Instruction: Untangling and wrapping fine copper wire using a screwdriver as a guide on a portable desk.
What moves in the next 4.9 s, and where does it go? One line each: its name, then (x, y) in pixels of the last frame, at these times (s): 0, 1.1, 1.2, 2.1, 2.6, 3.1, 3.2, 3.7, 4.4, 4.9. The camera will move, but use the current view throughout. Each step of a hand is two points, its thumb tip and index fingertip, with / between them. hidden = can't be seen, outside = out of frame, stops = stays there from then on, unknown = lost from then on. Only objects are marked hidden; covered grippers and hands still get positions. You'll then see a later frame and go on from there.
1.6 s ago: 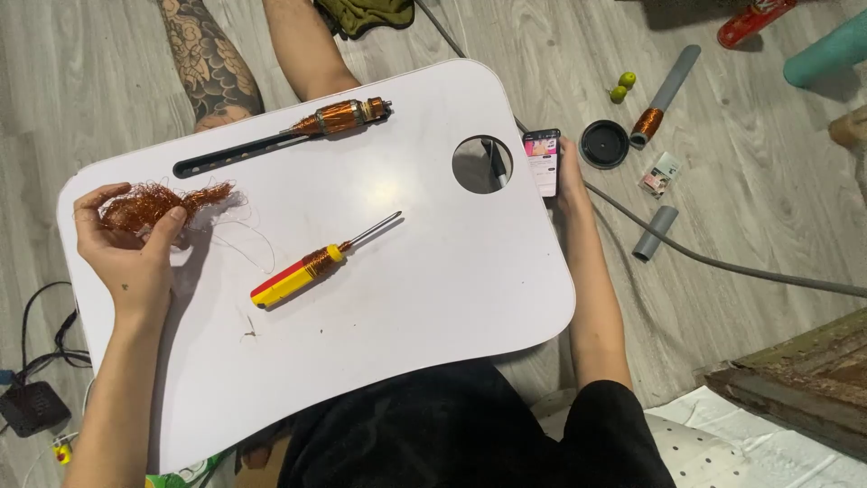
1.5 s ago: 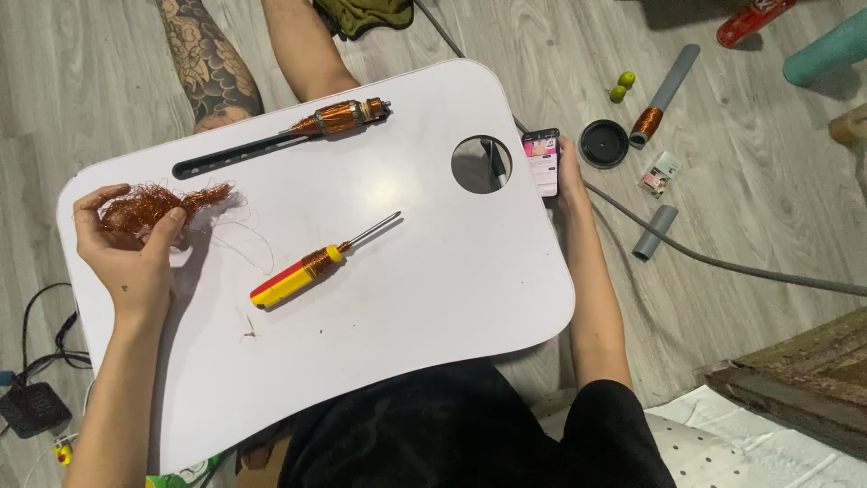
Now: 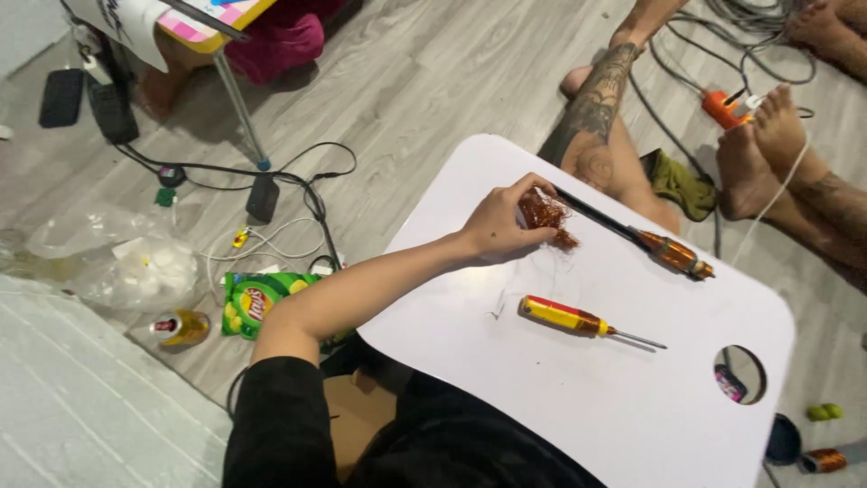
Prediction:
tangled copper wire bundle: (545, 217) (561, 210) (569, 208) (573, 261) (539, 235) (531, 212) stops
left hand: (557, 233)/(554, 194) (573, 229)/(563, 183) (581, 231)/(570, 182) (585, 280)/(583, 244) (542, 233)/(538, 210) (528, 212)/(526, 195) (525, 213)/(521, 206) (524, 215)/(520, 217) stops
right hand: (819, 298)/(836, 290) outside outside (630, 300)/(629, 291) (847, 446)/outside (729, 413)/(770, 407) (714, 403)/(767, 404) (708, 391)/(769, 398) (708, 389)/(758, 389) (706, 387)/(777, 393)

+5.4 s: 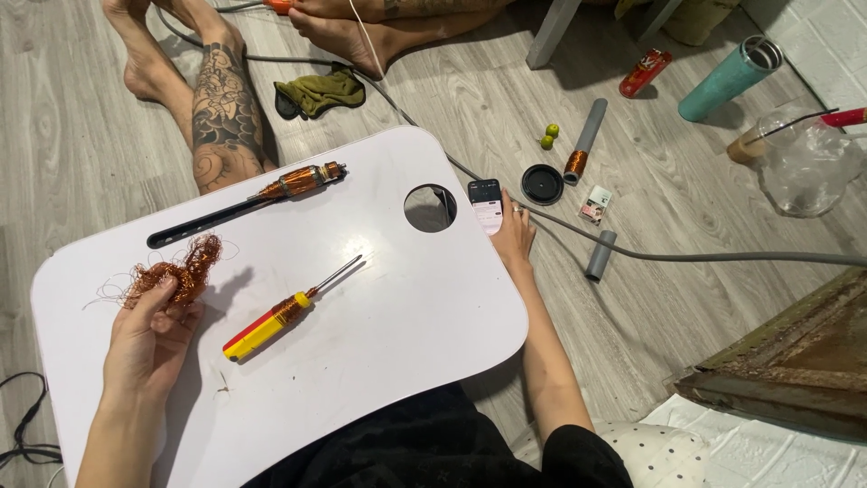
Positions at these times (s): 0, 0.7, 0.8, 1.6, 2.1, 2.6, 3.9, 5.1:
tangled copper wire bundle: (179, 277) (183, 272) (187, 273) (221, 309) (241, 311) (265, 294) (243, 310) (203, 283)
left hand: (168, 284)/(173, 282) (172, 279)/(172, 262) (179, 283)/(167, 262) (241, 311)/(234, 273) (259, 326)/(234, 285) (258, 323)/(247, 310) (246, 319)/(229, 292) (199, 293)/(181, 265)
right hand: (477, 222)/(504, 187) (495, 211)/(505, 188) (516, 202)/(514, 190) (273, 295)/(264, 296) (283, 305)/(275, 284) (287, 293)/(274, 286) (294, 297)/(287, 288) (303, 249)/(307, 254)

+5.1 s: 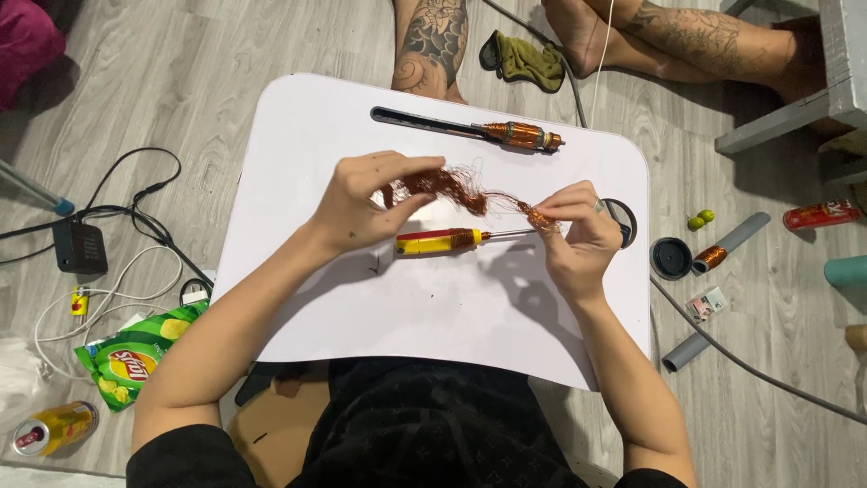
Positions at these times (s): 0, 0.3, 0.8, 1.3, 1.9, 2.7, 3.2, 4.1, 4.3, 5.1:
tangled copper wire bundle: (440, 186) (429, 171) (441, 179) (433, 199) (359, 204) (338, 194) (351, 198) (363, 196) (365, 196) (359, 204)
left hand: (431, 191)/(442, 161) (416, 173)/(423, 141) (427, 181)/(437, 154) (433, 222)/(459, 163) (450, 204)/(454, 199) (435, 197)/(437, 184) (466, 242)/(484, 196) (457, 229)/(466, 215) (457, 236)/(464, 223) (460, 228)/(480, 204)
right hand: (533, 208)/(535, 214) (551, 193)/(555, 200) (546, 188)/(553, 173) (514, 206)/(512, 193) (504, 220)/(510, 190) (546, 182)/(534, 183) (515, 209)/(508, 202) (487, 220)/(486, 212) (489, 218)/(484, 215) (478, 222)/(476, 224)

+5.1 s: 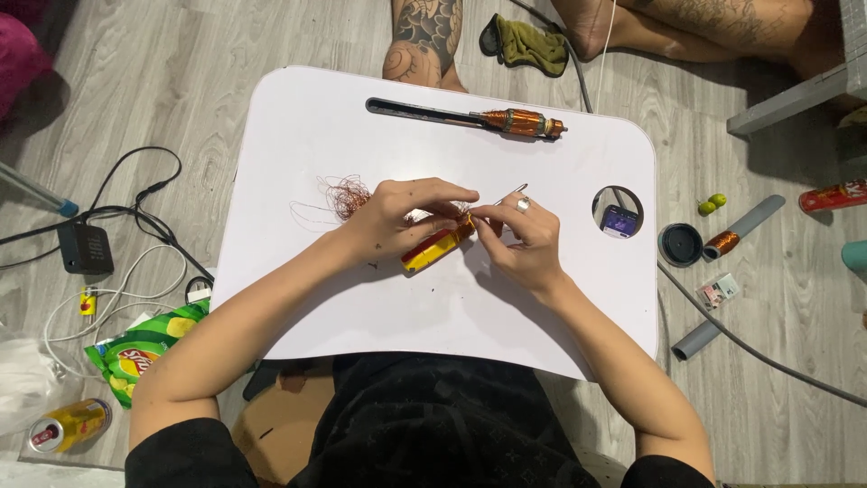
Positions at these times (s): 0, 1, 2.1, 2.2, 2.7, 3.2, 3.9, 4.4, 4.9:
tangled copper wire bundle: (351, 199) (395, 152) (448, 149) (446, 148) (440, 144) (451, 141) stops
left hand: (454, 221)/(474, 195) (458, 211)/(460, 214) (450, 214)/(472, 201) (450, 204)/(469, 194) (463, 231)/(464, 206) (453, 211)/(464, 196) (450, 209)/(454, 213) (460, 222)/(464, 206) (456, 213)/(449, 223)

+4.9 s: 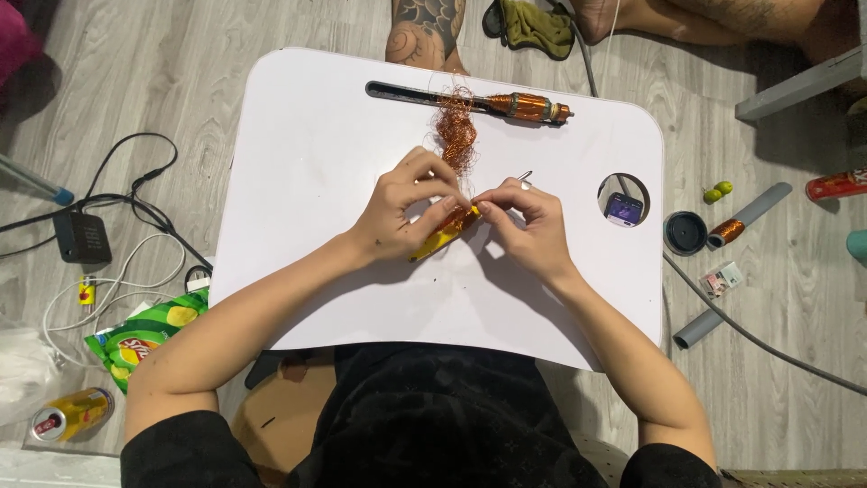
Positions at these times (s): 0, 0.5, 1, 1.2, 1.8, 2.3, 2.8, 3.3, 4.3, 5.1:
tangled copper wire bundle: (455, 133) (466, 130) (476, 130) (467, 139) (452, 139) (453, 137) (453, 133) (456, 134) (465, 135) (444, 137)
red and yellow screwdriver: (462, 220) (463, 221) (460, 219) (456, 221) (455, 222) (452, 226) (442, 218) (450, 222) (450, 225) (442, 222)
left hand: (457, 206)/(451, 216) (461, 208)/(465, 201) (454, 201)/(469, 198) (455, 206)/(466, 201) (457, 205)/(473, 187) (453, 203)/(476, 185) (451, 207)/(467, 192) (457, 204)/(474, 188) (456, 209)/(470, 190) (443, 199)/(455, 192)

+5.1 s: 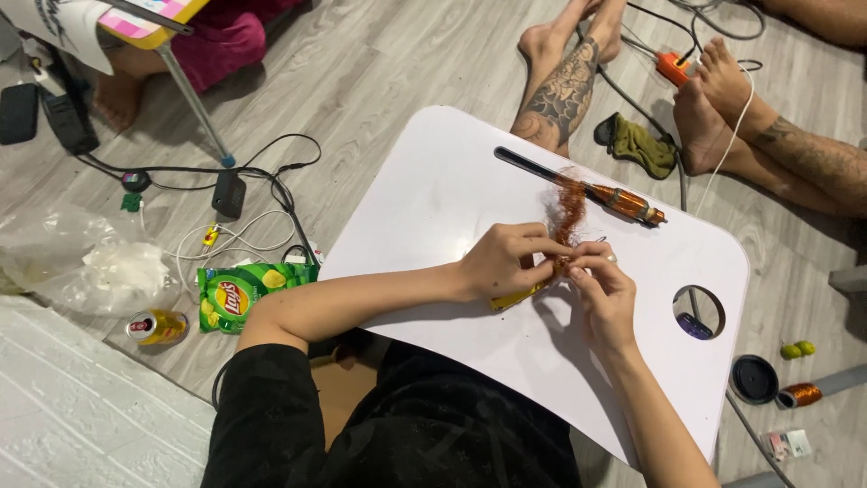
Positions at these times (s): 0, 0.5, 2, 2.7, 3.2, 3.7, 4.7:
tangled copper wire bundle: (569, 210) (572, 212) (575, 209) (575, 207) (560, 202) (547, 202) (537, 204)
left hand: (551, 259)/(565, 256) (547, 247)/(557, 250) (553, 242)/(555, 238) (558, 254)/(559, 247) (560, 254)/(560, 249) (554, 247)/(554, 245) (564, 275)/(576, 276)
right hand: (569, 268)/(565, 266) (558, 271)/(576, 280) (570, 258)/(591, 268) (544, 271)/(571, 275) (583, 263)/(588, 257) (597, 258)/(583, 263) (570, 276)/(573, 274)

